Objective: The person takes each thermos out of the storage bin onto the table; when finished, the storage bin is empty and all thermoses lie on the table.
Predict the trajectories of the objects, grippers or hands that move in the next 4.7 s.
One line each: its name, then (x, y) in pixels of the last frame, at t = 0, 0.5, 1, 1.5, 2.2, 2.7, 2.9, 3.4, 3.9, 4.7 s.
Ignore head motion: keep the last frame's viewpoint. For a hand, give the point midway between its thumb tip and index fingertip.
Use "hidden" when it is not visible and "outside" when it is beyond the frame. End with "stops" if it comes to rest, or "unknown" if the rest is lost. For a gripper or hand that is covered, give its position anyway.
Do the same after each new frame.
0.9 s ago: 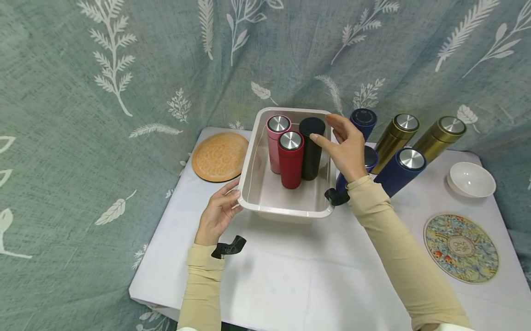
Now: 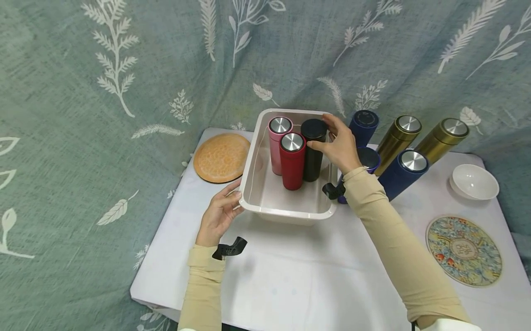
black thermos: (313, 153) (313, 152) (313, 153) (313, 155) (317, 156) (320, 150) (321, 149) (329, 141) (344, 144) (389, 171)
right hand: (305, 129) (304, 129) (303, 132) (303, 133) (308, 135) (312, 128) (314, 125) (322, 117) (342, 119) (401, 146)

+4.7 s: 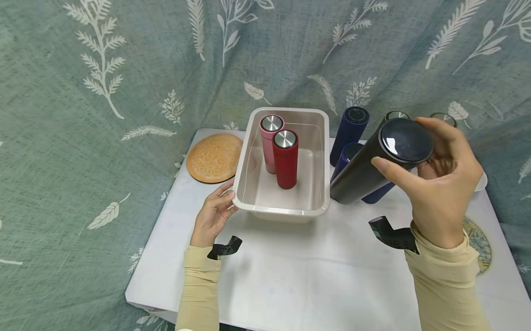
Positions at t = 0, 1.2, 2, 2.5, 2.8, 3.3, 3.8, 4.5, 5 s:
black thermos: (375, 165) (430, 203) (429, 193) (429, 182) (427, 181) stops
right hand: (388, 140) (446, 180) (443, 170) (440, 161) stops

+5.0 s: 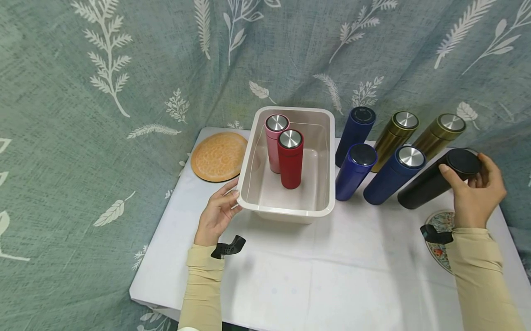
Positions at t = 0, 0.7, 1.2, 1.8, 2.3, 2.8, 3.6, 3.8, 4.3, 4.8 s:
right hand: (449, 160) (460, 158) (457, 152) (430, 148) (398, 147) (369, 141) (332, 130) (327, 130) (312, 130) (302, 130)

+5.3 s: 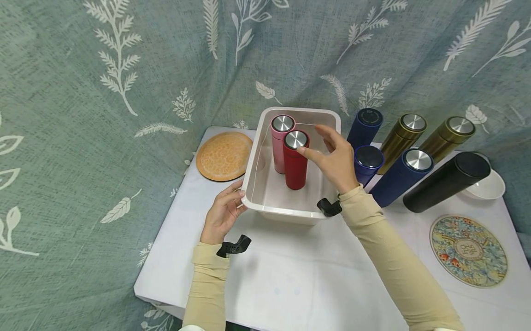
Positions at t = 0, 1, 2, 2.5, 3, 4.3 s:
right hand: (298, 137) (287, 141) (284, 142) (285, 145) (283, 147) (287, 142)

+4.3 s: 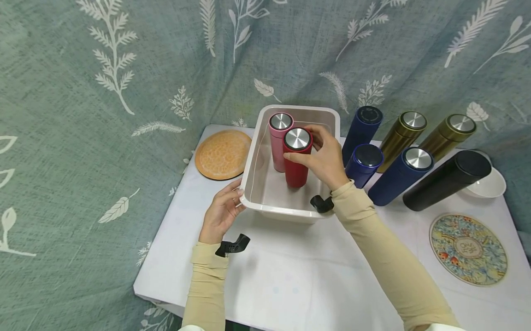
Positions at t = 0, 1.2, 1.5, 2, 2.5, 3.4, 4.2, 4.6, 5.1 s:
red thermos: (297, 159) (332, 162) (346, 167) (382, 180) (385, 193) (365, 208) (362, 204) (360, 204) (358, 207)
right hand: (285, 141) (327, 140) (352, 146) (391, 155) (390, 169) (368, 186) (363, 188) (359, 189) (356, 191)

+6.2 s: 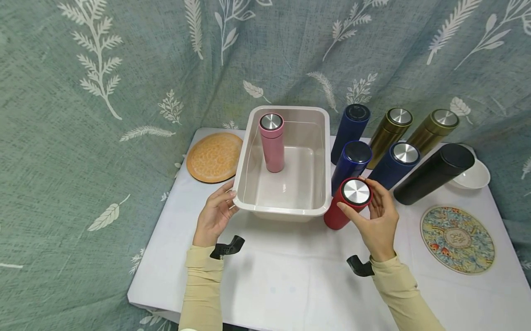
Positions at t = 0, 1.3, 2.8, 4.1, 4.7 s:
red thermos: (345, 204) (357, 207) stops
right hand: (342, 193) (351, 195) (292, 158) (277, 130) (272, 128)

